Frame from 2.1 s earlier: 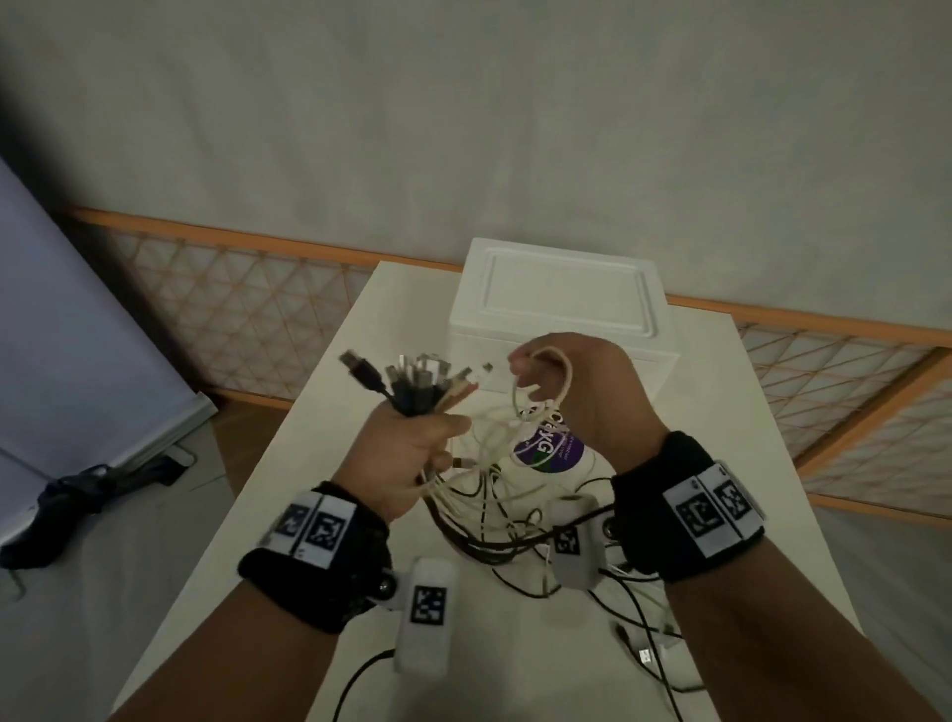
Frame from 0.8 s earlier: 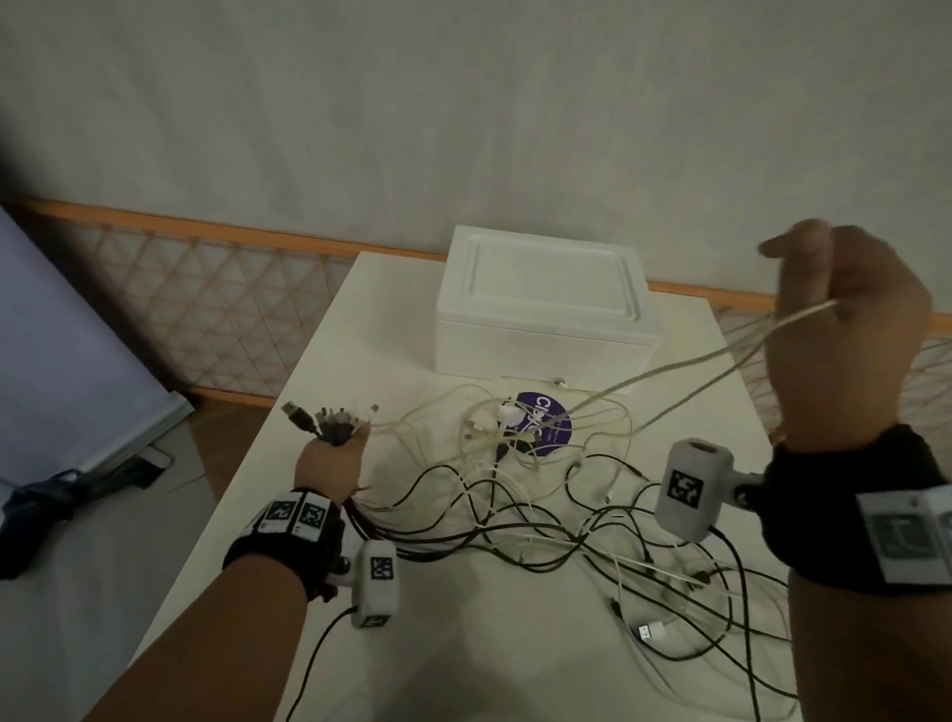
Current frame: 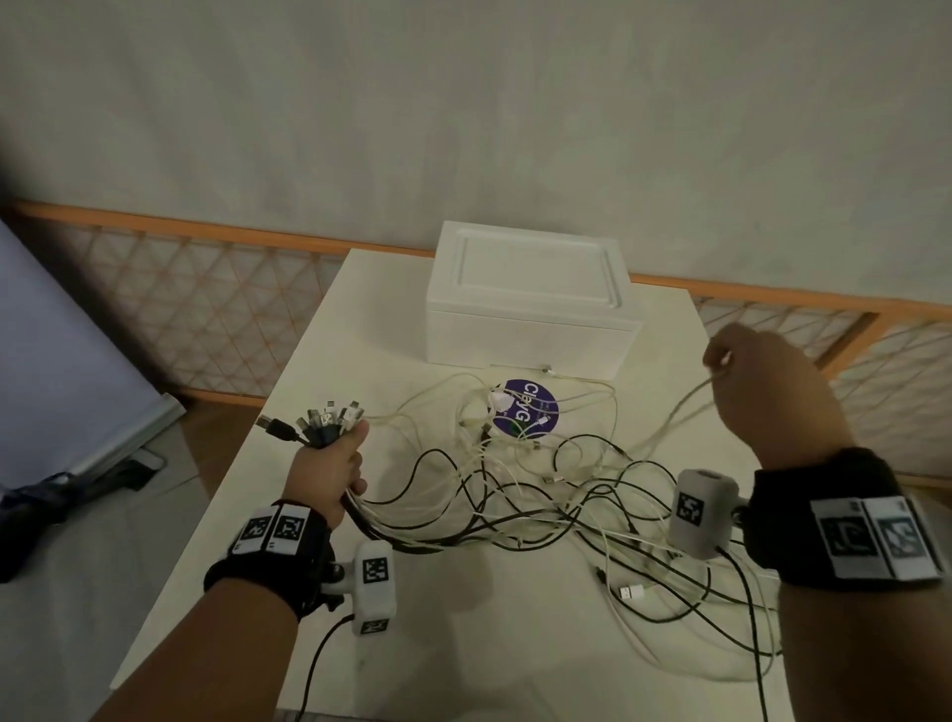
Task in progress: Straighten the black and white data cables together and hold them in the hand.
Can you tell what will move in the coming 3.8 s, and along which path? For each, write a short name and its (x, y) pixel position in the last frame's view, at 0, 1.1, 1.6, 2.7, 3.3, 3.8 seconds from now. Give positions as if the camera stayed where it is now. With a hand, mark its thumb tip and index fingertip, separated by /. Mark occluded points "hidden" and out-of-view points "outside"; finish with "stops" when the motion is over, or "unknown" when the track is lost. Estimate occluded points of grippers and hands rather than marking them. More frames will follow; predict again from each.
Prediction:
bundle of black and white data cables: (491, 524) (465, 522) (521, 563) (500, 554) (506, 538) (502, 513)
left hand: (367, 425)/(355, 441) (386, 369)/(387, 428) (396, 490)/(379, 509) (425, 448)/(419, 463) (459, 423)/(470, 444) (470, 408)/(481, 409)
right hand: (725, 354)/(714, 356) (507, 527)/(498, 515) (658, 594)/(648, 547) (528, 403)/(528, 400) (533, 370)/(525, 380) (489, 445)/(492, 448)

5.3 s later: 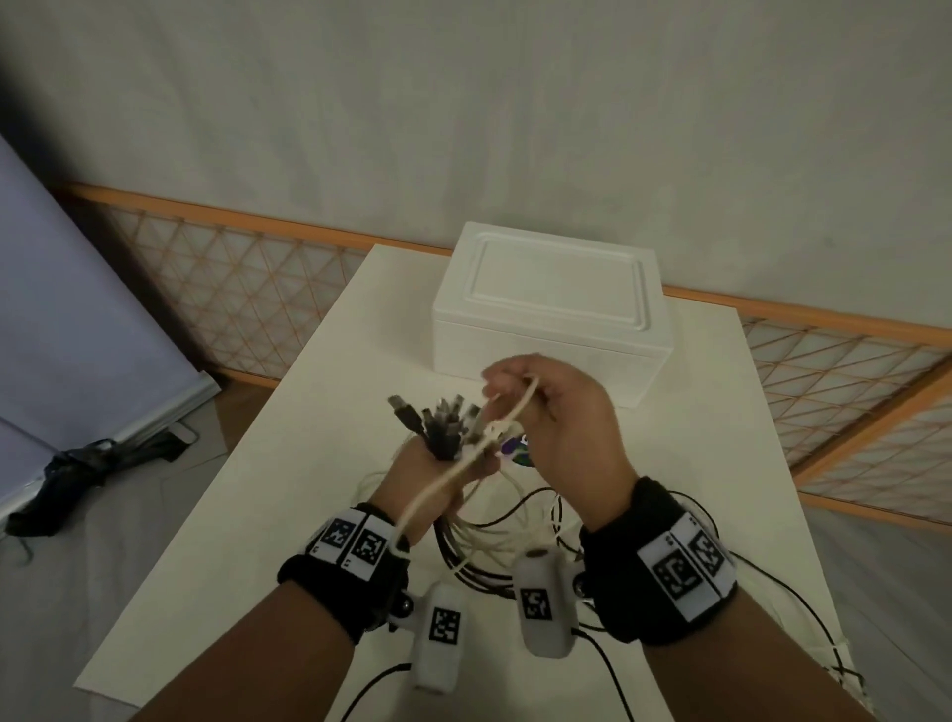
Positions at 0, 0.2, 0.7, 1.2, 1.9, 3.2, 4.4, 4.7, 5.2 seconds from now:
bundle of black and white data cables: (473, 548) (476, 562) (474, 562) (511, 578) (464, 565) (471, 572) (449, 578) (462, 585) (492, 569)
left hand: (500, 454)/(488, 453) (464, 441)/(466, 452) (505, 476)/(493, 467) (414, 446)/(405, 468) (329, 464)/(322, 508) (464, 470)/(469, 469) (382, 442)/(384, 458) (491, 472)/(487, 460) (461, 444)/(444, 448)
right hand: (498, 378)/(484, 378) (527, 350)/(537, 309) (536, 354)/(514, 359) (775, 455)/(763, 443) (558, 563)/(560, 546) (472, 487)/(446, 452) (543, 399)/(538, 419) (504, 367)/(497, 392) (622, 361)/(617, 389)

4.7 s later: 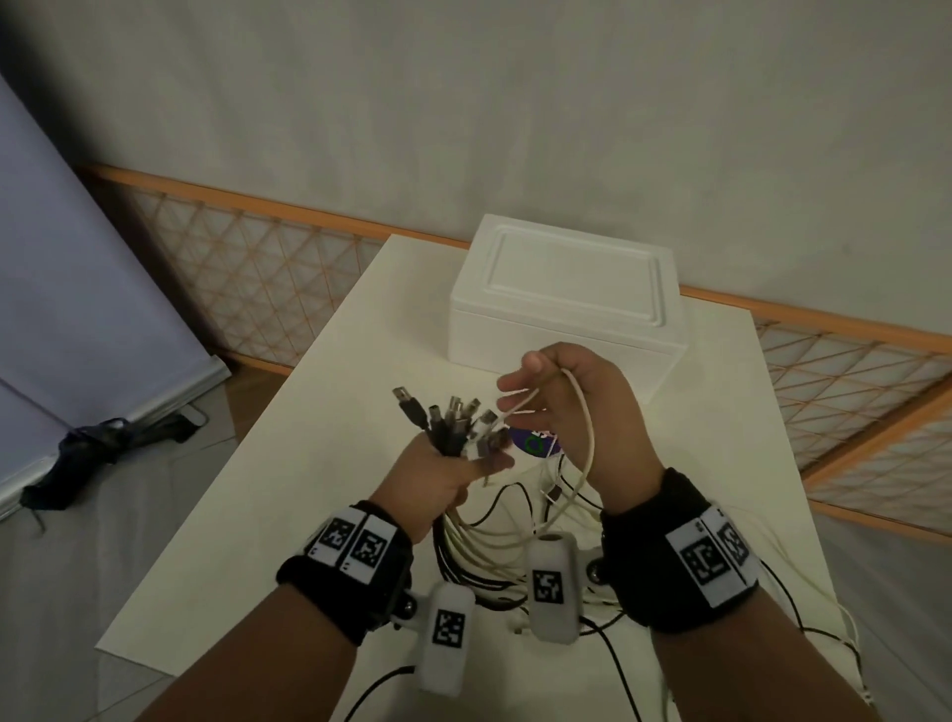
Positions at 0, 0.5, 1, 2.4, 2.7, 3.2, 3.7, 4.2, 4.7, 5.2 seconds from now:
bundle of black and white data cables: (479, 563) (508, 549) (499, 543) (497, 534) (494, 551) (492, 574) (504, 570) (499, 570) (488, 541) (493, 555)
left hand: (508, 456)/(503, 445) (477, 430)/(460, 433) (482, 426)/(471, 417) (473, 414)/(469, 459) (393, 417)/(388, 476) (375, 449)/(359, 492) (396, 441)/(375, 480) (437, 423)/(459, 442) (335, 417)/(338, 430) (339, 433)/(324, 451)
right hand: (528, 352)/(521, 376) (649, 346)/(641, 376) (517, 434)/(520, 392) (469, 571)/(495, 457) (557, 566)/(560, 555) (601, 493)/(633, 465) (672, 446)/(677, 432) (554, 404)/(533, 417) (652, 499)/(678, 524) (671, 565)/(715, 567)

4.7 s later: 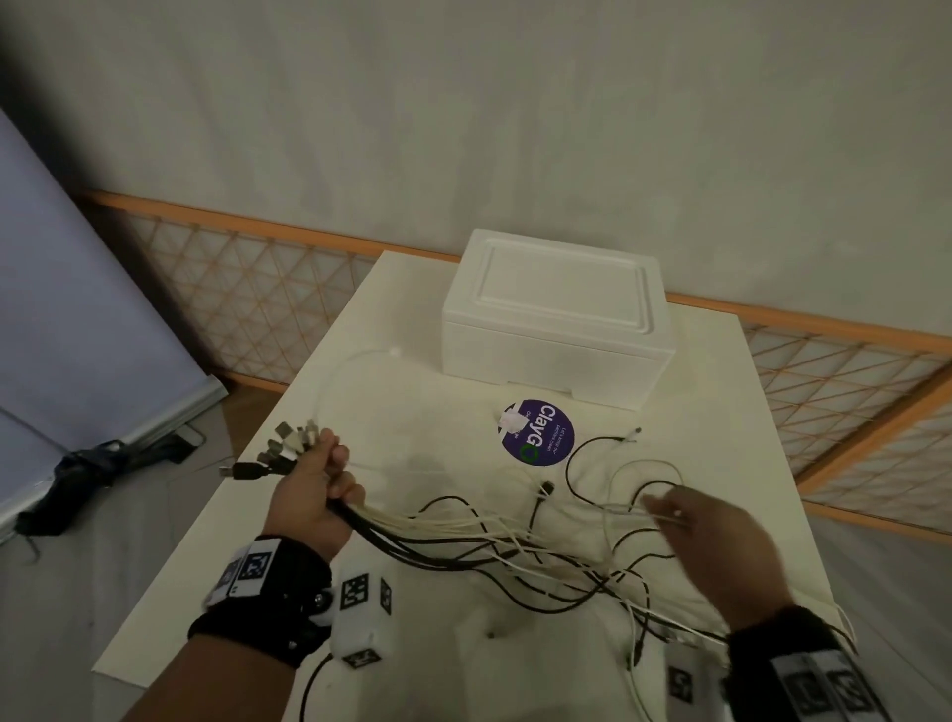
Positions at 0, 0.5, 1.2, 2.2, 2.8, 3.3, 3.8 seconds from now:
bundle of black and white data cables: (483, 548) (489, 562) (463, 554) (480, 551) (479, 493) (450, 469) (471, 487)
left hand: (330, 430)/(334, 442) (335, 445)/(320, 464) (360, 427)/(343, 446) (469, 409)/(481, 420) (346, 373)/(349, 377) (423, 355)/(427, 364) (338, 349)/(338, 355)
right hand: (643, 502)/(670, 526) (665, 567)/(708, 568) (556, 512)/(573, 496) (485, 461)/(488, 461) (690, 500)/(696, 488) (427, 497)/(442, 409) (584, 467)/(599, 487)

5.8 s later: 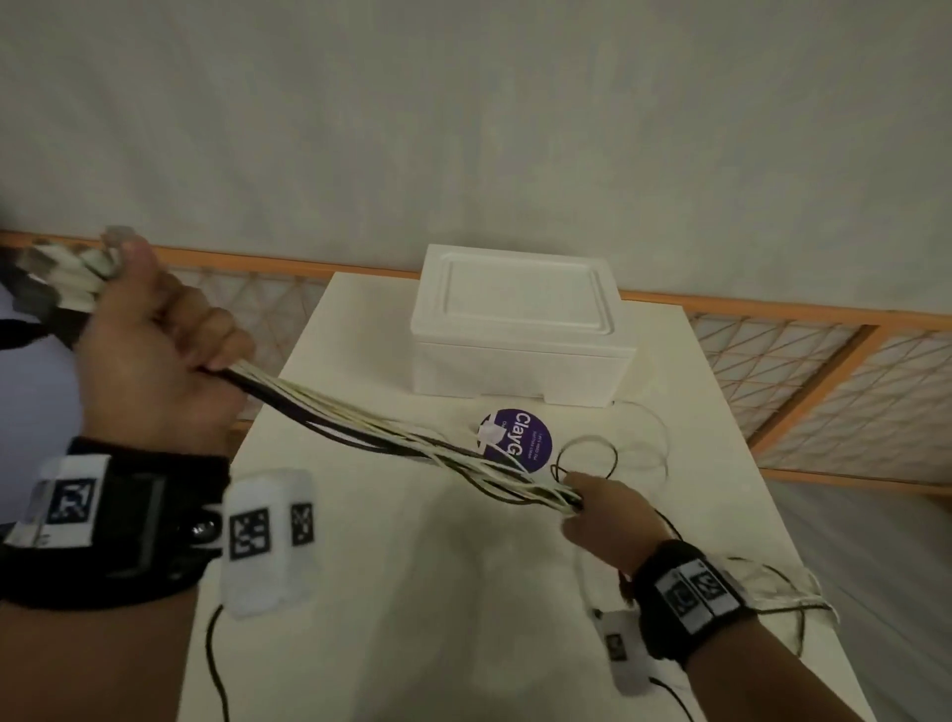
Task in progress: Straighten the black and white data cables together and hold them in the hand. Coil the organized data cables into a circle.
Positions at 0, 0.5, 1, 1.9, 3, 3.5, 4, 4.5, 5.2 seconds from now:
bundle of black and white data cables: (416, 444) (448, 434) (438, 451) (440, 452) (447, 463) (418, 401) (420, 448) (439, 426) (436, 436)
right hand: (567, 521)/(562, 503) (664, 551)/(699, 517) (653, 453)/(672, 432) (662, 556)/(649, 550) (537, 501)/(555, 478) (628, 515)/(663, 469) (595, 474)/(616, 457) (426, 441)/(416, 367) (430, 444)/(443, 450)

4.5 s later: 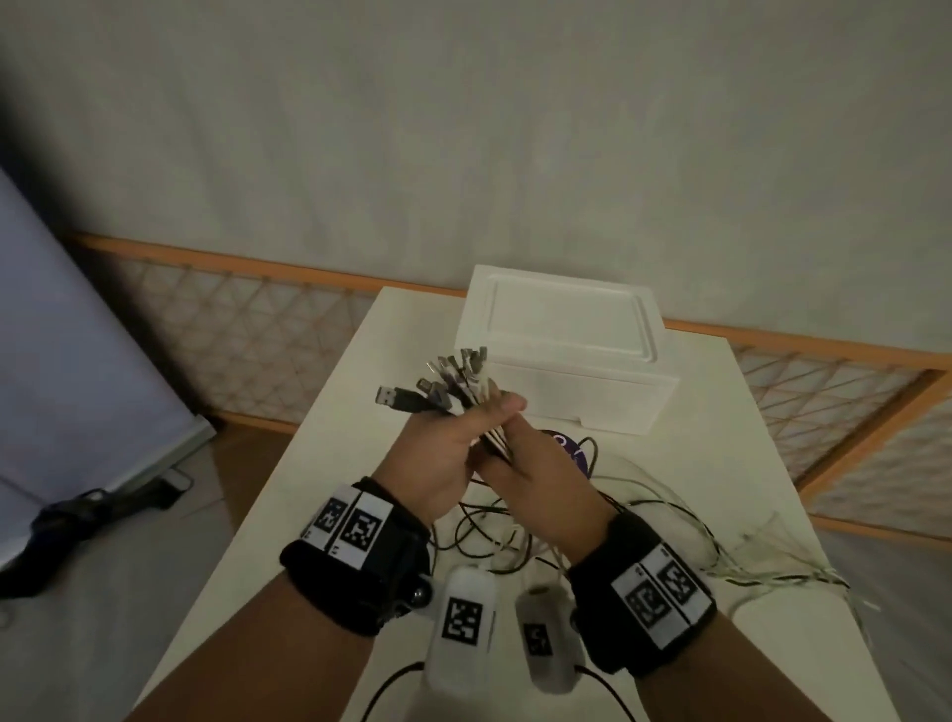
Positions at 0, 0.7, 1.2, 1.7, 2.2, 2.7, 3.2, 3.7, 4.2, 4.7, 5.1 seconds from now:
bundle of black and white data cables: (488, 439) (484, 449) (596, 494) (474, 477) (477, 497) (505, 439) (531, 426) (552, 393) (535, 341) (508, 290) (561, 339)
left hand: (512, 406)/(517, 398) (466, 450)/(456, 383) (474, 528)/(515, 425) (438, 482)/(429, 475) (489, 542)/(499, 436) (491, 443)/(463, 449) (499, 553)/(484, 477) (543, 393)/(547, 400) (504, 284)/(524, 270) (465, 209)/(482, 195) (538, 290)/(544, 291)
right hand: (473, 454)/(468, 381) (476, 457)/(488, 463) (467, 496)/(460, 494) (493, 489)/(494, 481) (483, 490)/(474, 467) (544, 495)/(537, 474) (615, 416)/(616, 414) (585, 438)/(575, 388) (615, 495)/(596, 496) (574, 529)/(580, 470) (628, 455)/(616, 445)

